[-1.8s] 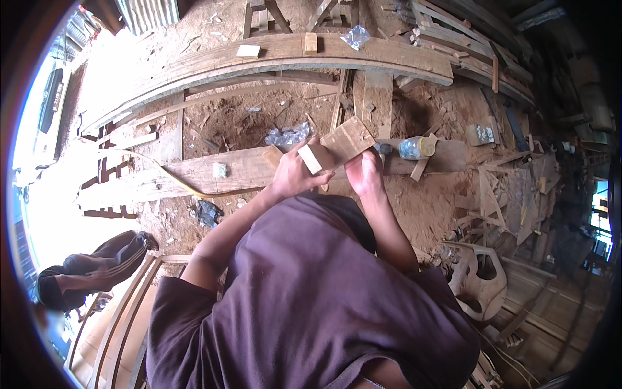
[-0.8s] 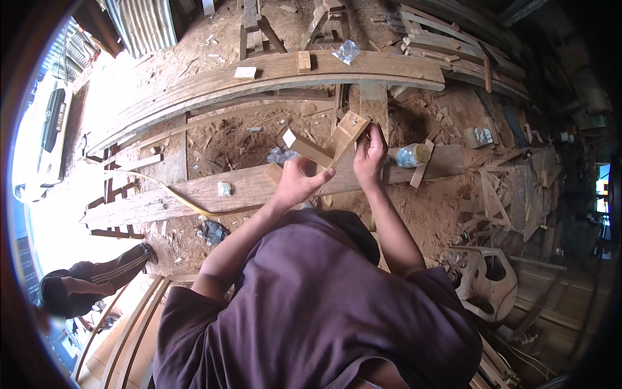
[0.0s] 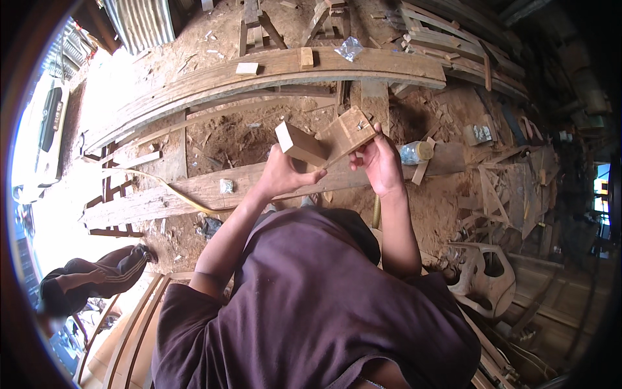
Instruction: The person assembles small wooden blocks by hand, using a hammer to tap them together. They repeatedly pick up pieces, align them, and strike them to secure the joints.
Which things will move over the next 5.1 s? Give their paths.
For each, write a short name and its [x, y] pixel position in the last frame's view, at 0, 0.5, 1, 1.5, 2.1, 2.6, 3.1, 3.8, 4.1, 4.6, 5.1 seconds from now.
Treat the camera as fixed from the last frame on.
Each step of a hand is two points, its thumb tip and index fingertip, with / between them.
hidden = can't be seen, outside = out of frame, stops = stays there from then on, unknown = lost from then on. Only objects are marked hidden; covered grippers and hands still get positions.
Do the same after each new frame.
wooden board with attached block: [330, 144] [328, 147] [333, 140] [330, 141] [338, 137] [327, 138] [319, 136] [334, 139] [334, 134] [323, 133] [324, 141]
left hand: [323, 173]/[312, 139] [317, 180]/[311, 136] [321, 169]/[314, 151] [321, 168]/[316, 149] [331, 172]/[323, 147] [307, 179]/[306, 120] [306, 176]/[300, 126] [327, 175]/[323, 150] [332, 172]/[320, 148] [306, 171]/[301, 136] [311, 173]/[309, 151]
right hand: [374, 127]/[359, 131] [365, 136]/[361, 145] [370, 130]/[367, 136] [363, 129]/[364, 122] [379, 122]/[377, 114] [377, 141]/[364, 147] [371, 137]/[362, 120] [372, 119]/[379, 112] [363, 114]/[360, 105] [356, 133]/[349, 117] [357, 126]/[358, 115]

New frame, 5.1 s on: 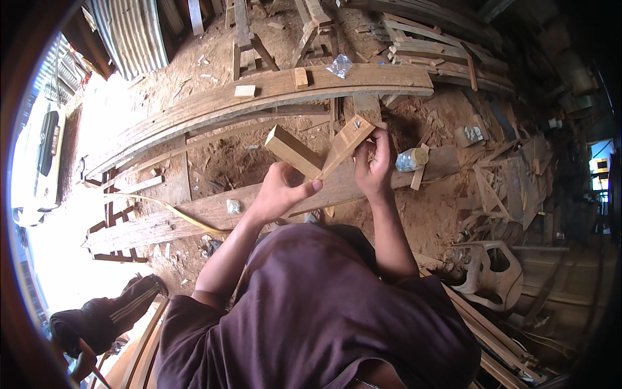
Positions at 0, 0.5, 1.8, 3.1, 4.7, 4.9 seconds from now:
wooden board with attached block: [328, 155] [337, 160] [277, 187] [320, 188] [386, 205] [386, 205]
eyeglasses: hidden hidden hidden hidden [403, 178] [319, 144]
left hand: [319, 185]/[314, 165] [328, 199]/[318, 162] [274, 209]/[263, 192] [316, 204]/[308, 181] [323, 176]/[300, 143] [253, 147]/[255, 139]
right hand: [358, 138]/[358, 128] [374, 143]/[369, 129] [451, 251]/[453, 235] [517, 338]/[499, 341] [457, 179]/[450, 158] [428, 221]/[427, 192]

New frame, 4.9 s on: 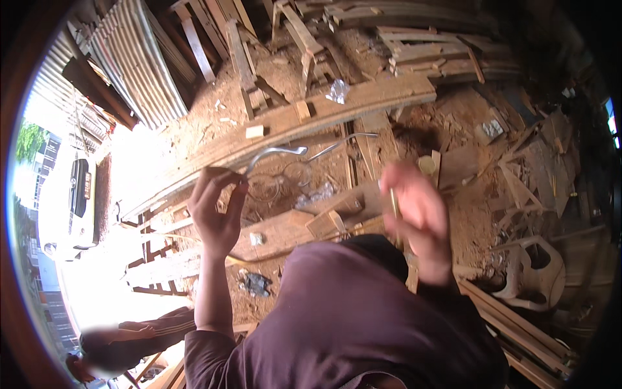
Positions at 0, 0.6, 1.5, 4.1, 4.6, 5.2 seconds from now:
eyeglasses: [296, 173] [284, 193] [304, 219] hidden hidden hidden
left hand: [241, 184]/[239, 178] [253, 192]/[251, 186] [282, 220]/[279, 212] unknown
right hand: [389, 231]/[380, 202] [361, 339]/[302, 351] outside [415, 203]/[413, 199] [409, 258]/[409, 257] [403, 241]/[405, 238]

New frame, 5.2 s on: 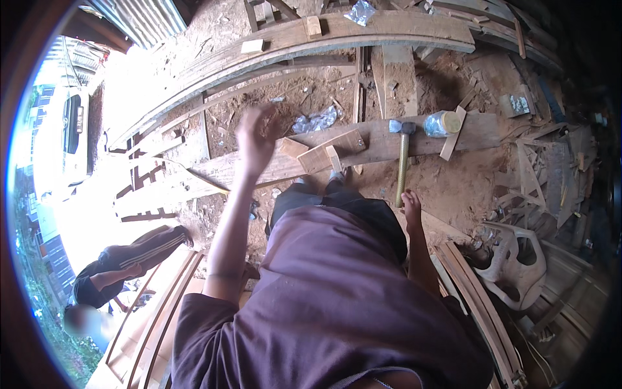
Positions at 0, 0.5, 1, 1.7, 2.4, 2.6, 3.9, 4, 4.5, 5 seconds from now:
wooden board with attached block: [331, 153] [331, 153] [331, 153] [331, 153] [331, 153] [331, 153] [332, 145] [331, 146] [336, 134] [344, 131]
small wooden block: [293, 149] [293, 149] [293, 149] [281, 140] [313, 103] [344, 104] [324, 118] [322, 120] [318, 124] [331, 151]
left hand: [275, 121]/[275, 108] [314, 154]/[316, 143] [294, 168]/[296, 149] [287, 160]/[293, 139] [317, 118]/[302, 103] [344, 118]/[331, 100] [321, 125]/[310, 111] [321, 127]/[310, 113] [322, 138]/[311, 116] [341, 159]/[329, 140]
right hand: [402, 194]/[405, 190] [408, 181]/[410, 177] [409, 209]/[409, 203] [403, 218]/[403, 212] [409, 170]/[411, 160] [402, 171]/[405, 160] [353, 140]/[354, 142] [352, 140]/[354, 141] [358, 130]/[362, 130] [367, 126]/[372, 125]

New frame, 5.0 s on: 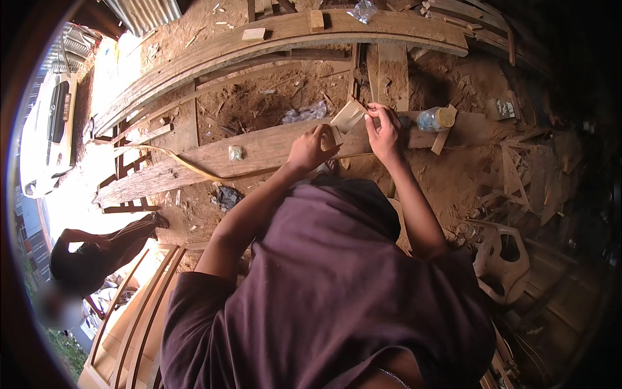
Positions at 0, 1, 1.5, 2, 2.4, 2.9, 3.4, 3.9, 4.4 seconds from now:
wooden board with attached block: [346, 119] [327, 121] [290, 84] [249, 82] [286, 103] [309, 117] [314, 128] [318, 130] [326, 130]
small wooden block: [330, 138] [320, 145] [326, 142] [326, 142] [326, 142] [326, 142] [326, 142] [317, 134] [335, 123]
left hand: [339, 147]/[327, 129] [327, 158]/[320, 127] [314, 120]/[324, 66] [289, 131]/[313, 84] [275, 139]/[300, 101] [283, 143]/[298, 105] [285, 148]/[304, 118] [293, 140]/[298, 109] [303, 120]/[305, 107]
right hand: [367, 115]/[372, 115] [357, 134]/[357, 128] [358, 97]/[348, 91] [336, 94]/[328, 85] [389, 151]/[395, 144] [369, 204]/[367, 192] [377, 168]/[390, 157] [307, 146]/[312, 119] [320, 131]/[332, 111]

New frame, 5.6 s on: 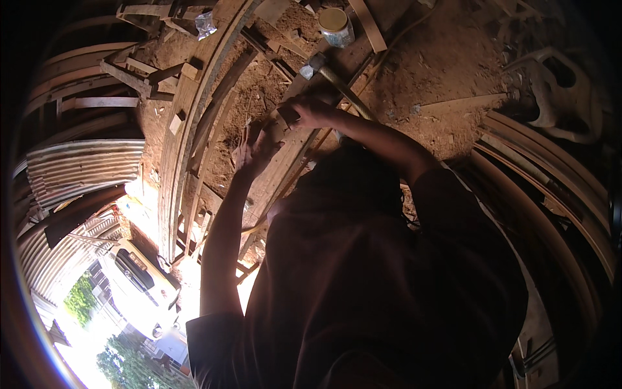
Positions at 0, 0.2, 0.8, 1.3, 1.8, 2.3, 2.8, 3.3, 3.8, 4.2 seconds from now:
wooden board with attached block: [255, 139] [255, 139] [260, 142] [268, 134] [265, 138] [274, 135] [274, 136] [268, 139] stops
small wooden block: [286, 117] [288, 115] [291, 113] [297, 110] stops
hammer with yellow handle: [339, 86] [339, 86] [339, 86] [339, 86] [339, 84] [317, 106] [318, 92] [333, 81] stops
left hand: [282, 144]/[272, 118] [282, 143]/[273, 118] [284, 145]/[273, 121] [289, 142]/[278, 115] [287, 142]/[272, 116] [294, 141]/[276, 115] [295, 140]/[275, 113] [286, 141]/[270, 119] [287, 146]/[272, 119] [287, 147]/[274, 122]
right hand: [291, 127]/[278, 108] [291, 127]/[280, 107] [297, 121]/[284, 99] [349, 113]/[354, 84] [359, 107]/[365, 97] [350, 123]/[348, 105] [346, 109]/[344, 86] [355, 93]/[351, 77] [298, 126]/[279, 103] [302, 122]/[284, 106]

